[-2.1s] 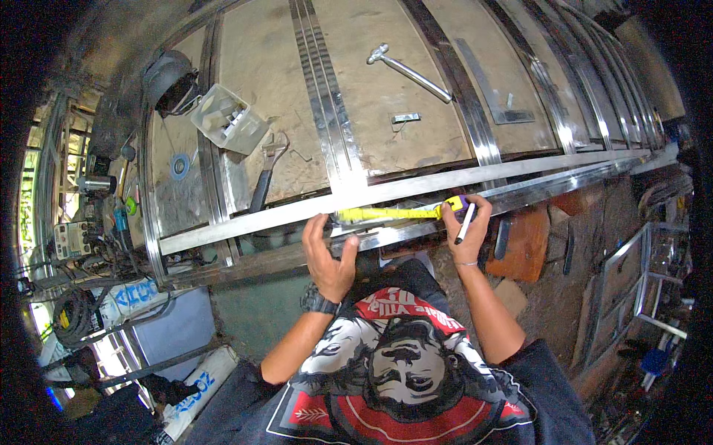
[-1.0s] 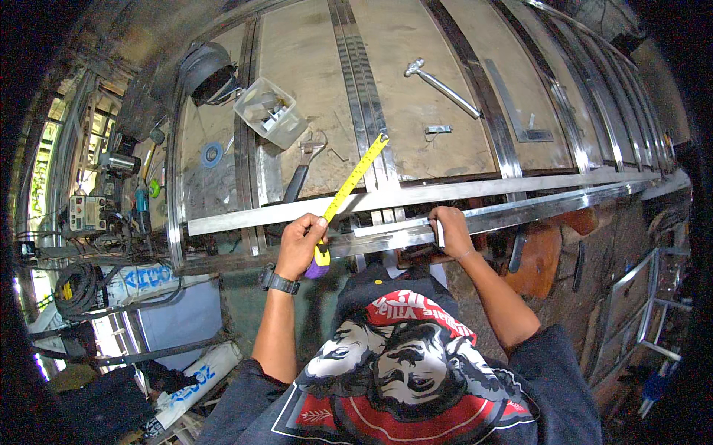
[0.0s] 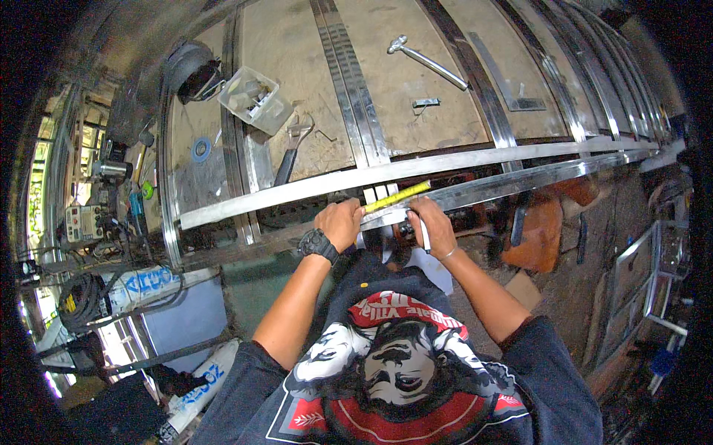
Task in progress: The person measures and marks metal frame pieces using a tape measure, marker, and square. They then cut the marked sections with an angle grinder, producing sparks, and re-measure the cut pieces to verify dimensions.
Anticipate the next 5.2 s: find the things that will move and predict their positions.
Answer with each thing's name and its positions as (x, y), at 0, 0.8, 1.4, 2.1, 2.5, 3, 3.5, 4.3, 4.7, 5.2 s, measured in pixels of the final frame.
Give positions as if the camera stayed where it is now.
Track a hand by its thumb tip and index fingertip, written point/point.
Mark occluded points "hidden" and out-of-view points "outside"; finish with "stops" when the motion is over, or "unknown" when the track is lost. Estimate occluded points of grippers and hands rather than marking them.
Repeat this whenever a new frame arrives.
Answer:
white marker with black end: (424, 234) (416, 212) (411, 211) (420, 214) (417, 219) (412, 215) (416, 217) (415, 210) stops
right hand: (413, 216)/(414, 207) (404, 198)/(406, 189) (406, 197)/(405, 190) (407, 198)/(407, 190) (406, 204)/(403, 191) (406, 200)/(404, 191) (405, 200)/(403, 188) (396, 208)/(406, 209) (391, 206)/(406, 211) (390, 205)/(405, 209)

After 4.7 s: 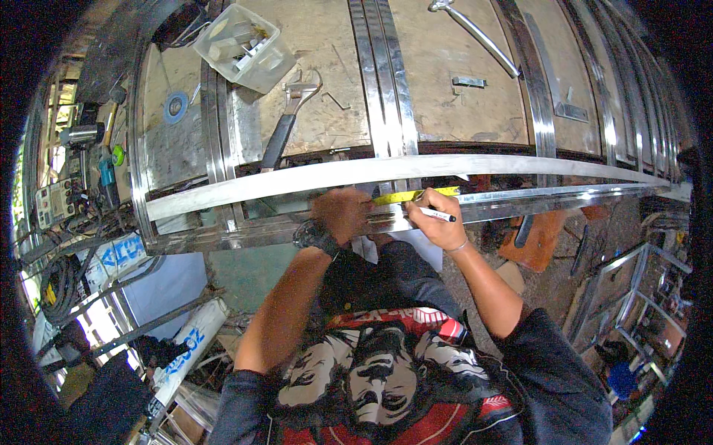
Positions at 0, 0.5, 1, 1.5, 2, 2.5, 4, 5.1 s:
white marker with black end: (435, 214) (434, 212) (432, 211) (448, 217) (447, 217) (444, 216) (438, 209) (460, 229)
right hand: (409, 206)/(426, 214) (408, 203)/(425, 212) (408, 204)/(422, 211) (428, 207)/(433, 201) (428, 206)/(431, 197) (426, 207)/(429, 196) (415, 206)/(426, 210) (445, 211)/(447, 196)

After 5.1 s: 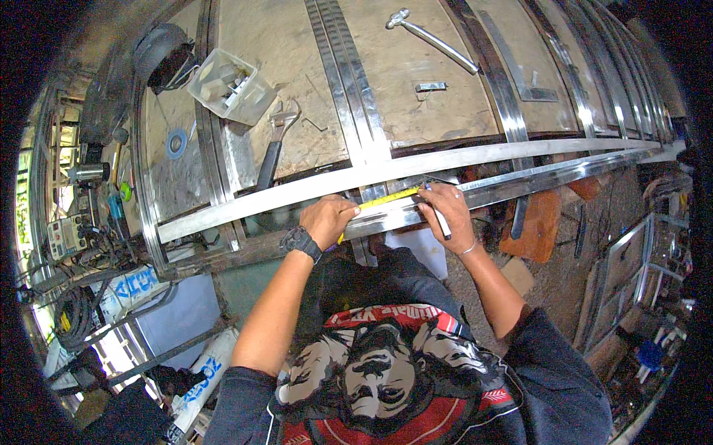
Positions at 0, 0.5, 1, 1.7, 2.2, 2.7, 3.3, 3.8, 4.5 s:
purple and yellow tape measure: (336, 234) (323, 235) (326, 307) (336, 248) (355, 229) (350, 231) (347, 233) stops
white marker with black end: (441, 221) (441, 221) (432, 248) (437, 238) (447, 204) (449, 207) (451, 207) (452, 202) (445, 199)
left hand: (357, 211)/(354, 210) (342, 211)/(339, 209) (354, 277)/(353, 279) (351, 238)/(342, 235) (373, 205)/(366, 206) (370, 205)/(366, 205) stops
right hand: (425, 207)/(423, 193) (427, 205)/(427, 188) (414, 230)/(414, 213) (420, 226)/(428, 211) (435, 191)/(443, 178) (439, 193)/(444, 180) (442, 193)/(445, 181) (428, 196)/(431, 195) (424, 201)/(431, 203)

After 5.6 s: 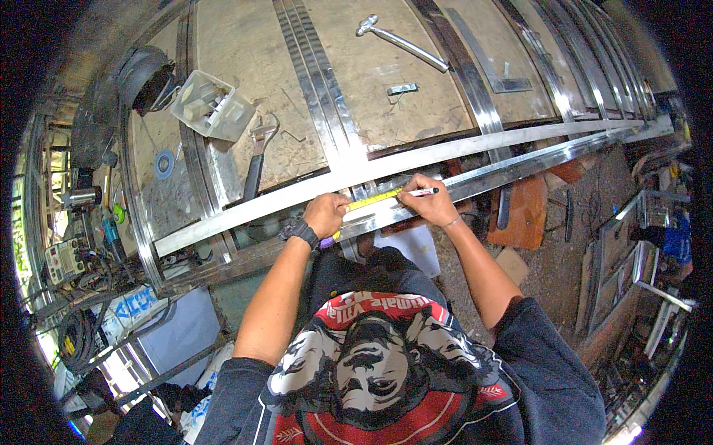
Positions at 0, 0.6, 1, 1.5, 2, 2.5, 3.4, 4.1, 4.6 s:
white marker with black end: (421, 192) (419, 192) (425, 193) (403, 221) (407, 219) (443, 202) (442, 205) (425, 205) (423, 204)
right hand: (401, 197)/(409, 197) (401, 197)/(408, 197) (402, 195)/(408, 194) (393, 219)/(392, 209) (396, 217)/(396, 209) (433, 194)/(434, 185) (431, 200)/(432, 191) (414, 203)/(419, 202) (412, 204)/(416, 202)

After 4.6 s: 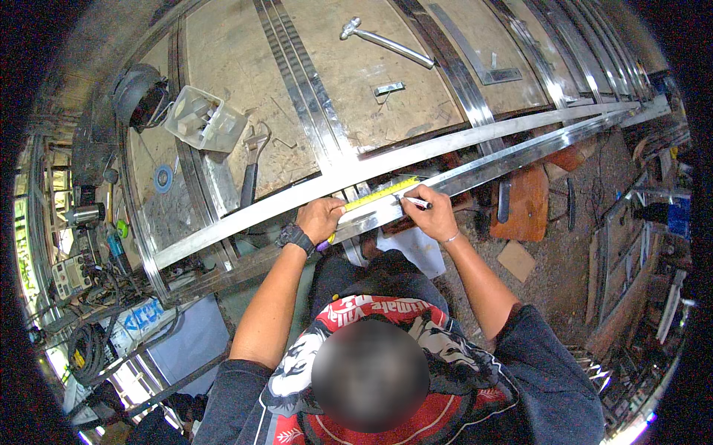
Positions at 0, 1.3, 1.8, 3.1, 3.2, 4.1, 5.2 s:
purple and yellow tape measure: (324, 241) (324, 241) (324, 241) (324, 224) (335, 211) (357, 95) (344, 85)
white marker with black end: (417, 201) (422, 199) (421, 199) (358, 228) (366, 207) (474, 249) (492, 80)
left hand: (342, 211)/(344, 208) (341, 212)/(342, 208) (341, 211)/(342, 207) (292, 189)/(314, 179) (320, 191)/(339, 179) (361, 93)/(351, 87) (350, 242)/(313, 229)
right hand: (406, 202)/(410, 199) (412, 199)/(416, 197) (412, 198)/(416, 197) (337, 211)/(337, 200) (348, 192)/(348, 181) (469, 237)/(479, 226) (493, 91)/(488, 73)

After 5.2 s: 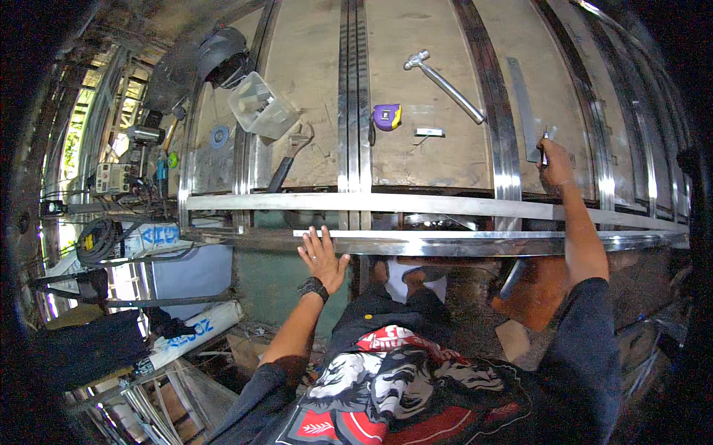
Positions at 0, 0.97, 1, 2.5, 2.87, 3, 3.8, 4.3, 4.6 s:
white marker with black end: (544, 154) (502, 388) (486, 386) (372, 288) (370, 289) (370, 288) (391, 290) (391, 281) (389, 279)
steel L-shaped try square: (527, 125) (516, 310) (495, 307) (373, 217) (374, 216) stops
long shiny metal tube: (507, 244) (492, 245) (471, 246) (495, 250) stops
left hand: (346, 254)/(320, 229) (377, 242)/(376, 240) (377, 243)/(375, 242) (376, 248)/(376, 251) (374, 245)/(374, 247) (375, 245)/(376, 246) (368, 240)/(368, 240) (371, 244)/(371, 244) (371, 244)/(371, 245)
right hand: (541, 165)/(542, 146) (523, 358)/(520, 348) (506, 358)/(503, 349) (364, 269)/(375, 275) (363, 268)/(374, 275) (364, 268)/(374, 276) (391, 282)/(399, 271) (386, 271)/(392, 263) (383, 269)/(390, 261)

